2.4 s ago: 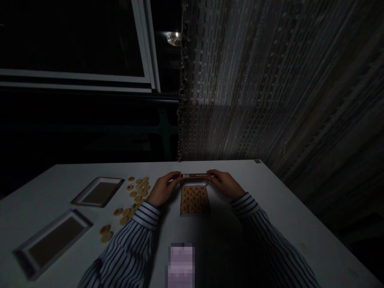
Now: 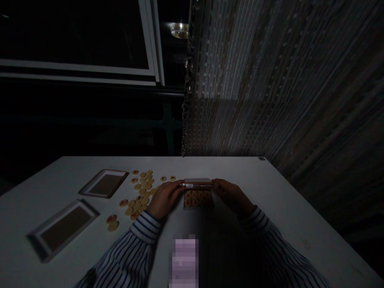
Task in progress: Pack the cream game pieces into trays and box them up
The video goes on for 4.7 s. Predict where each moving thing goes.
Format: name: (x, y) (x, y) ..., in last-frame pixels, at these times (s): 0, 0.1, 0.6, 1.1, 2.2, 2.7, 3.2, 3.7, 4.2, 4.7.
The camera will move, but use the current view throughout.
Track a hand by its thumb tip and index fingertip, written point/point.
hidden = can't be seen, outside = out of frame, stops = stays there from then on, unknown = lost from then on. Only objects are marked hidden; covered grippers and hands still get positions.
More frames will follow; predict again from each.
left hand: (183, 190)/(185, 181) (183, 190)/(185, 182) (183, 193)/(186, 184) (182, 196)/(186, 187) (181, 201)/(185, 190) (183, 202)/(187, 193) (182, 204)/(186, 195) (182, 205)/(186, 195) stops
right hand: (216, 189)/(211, 182) (216, 189)/(211, 182) (217, 192)/(210, 185) (217, 195)/(212, 186) (217, 200)/(212, 192) (217, 202)/(212, 193) (216, 202)/(211, 194) (216, 203)/(212, 195) stops

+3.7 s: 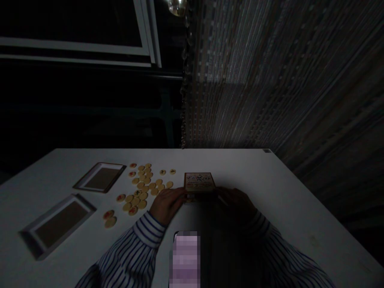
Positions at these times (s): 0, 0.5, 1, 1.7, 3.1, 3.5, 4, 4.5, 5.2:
left hand: (183, 200)/(188, 190) (184, 200)/(187, 190) (184, 202)/(187, 192) (184, 203)/(188, 194) (185, 205)/(188, 194) (185, 205)/(188, 197) stops
right hand: (220, 198)/(215, 190) (220, 199)/(215, 191) (219, 201)/(215, 193) (219, 202)/(215, 195) (219, 202)/(213, 193) (218, 203)/(213, 195) (219, 203)/(213, 195) (218, 203)/(212, 196) (203, 205)/(199, 200)

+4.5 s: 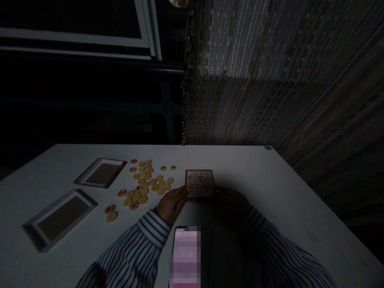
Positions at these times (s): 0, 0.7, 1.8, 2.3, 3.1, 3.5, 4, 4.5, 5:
left hand: (186, 199)/(190, 193) (187, 199)/(190, 193) (192, 182)/(192, 174) (191, 183)/(192, 174) (193, 186)/(194, 177) (189, 198)/(193, 188) (190, 195)/(192, 186) (188, 186)/(192, 179) (189, 182)/(192, 178)
right hand: (219, 199)/(213, 192) (203, 200)/(200, 196) (206, 188)/(205, 185) (198, 181)/(192, 172) unknown

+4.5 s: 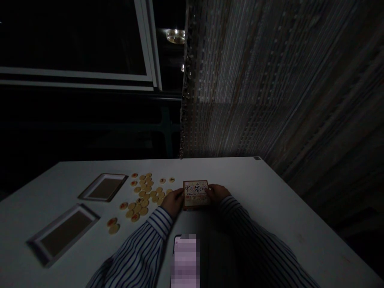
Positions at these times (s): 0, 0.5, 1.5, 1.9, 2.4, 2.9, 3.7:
left hand: (186, 196)/(189, 190) (186, 192)/(189, 188) (185, 185)/(185, 187) (190, 187)/(186, 186) stops

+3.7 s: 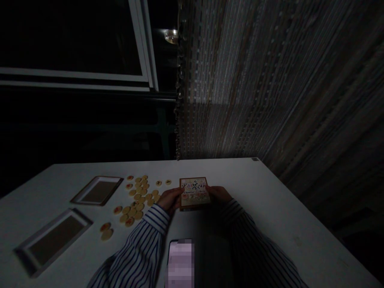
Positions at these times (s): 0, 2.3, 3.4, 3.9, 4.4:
printed cardboard game box: (194, 193) (202, 191) (205, 186) (210, 184) (213, 182)
left hand: (185, 189)/(187, 189) (193, 190)/(192, 187) (194, 182)/(196, 183) (199, 180)/(200, 181) (203, 178)/(205, 179)
right hand: (205, 186)/(204, 195) (210, 180)/(210, 186) (217, 182)/(216, 185) (221, 180)/(220, 183) (225, 178)/(227, 179)

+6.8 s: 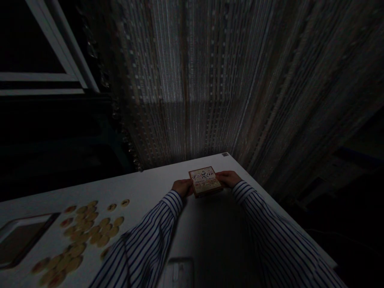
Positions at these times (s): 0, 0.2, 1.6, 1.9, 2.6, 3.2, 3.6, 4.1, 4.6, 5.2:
right hand: (214, 177)/(215, 176) (215, 176)/(216, 175) (217, 173)/(215, 172) (217, 173)/(216, 172) (218, 173)/(216, 173) (214, 187)/(213, 176) (216, 187)/(213, 176) (217, 187)/(213, 177) (210, 181)/(207, 173) (214, 180)/(211, 172)

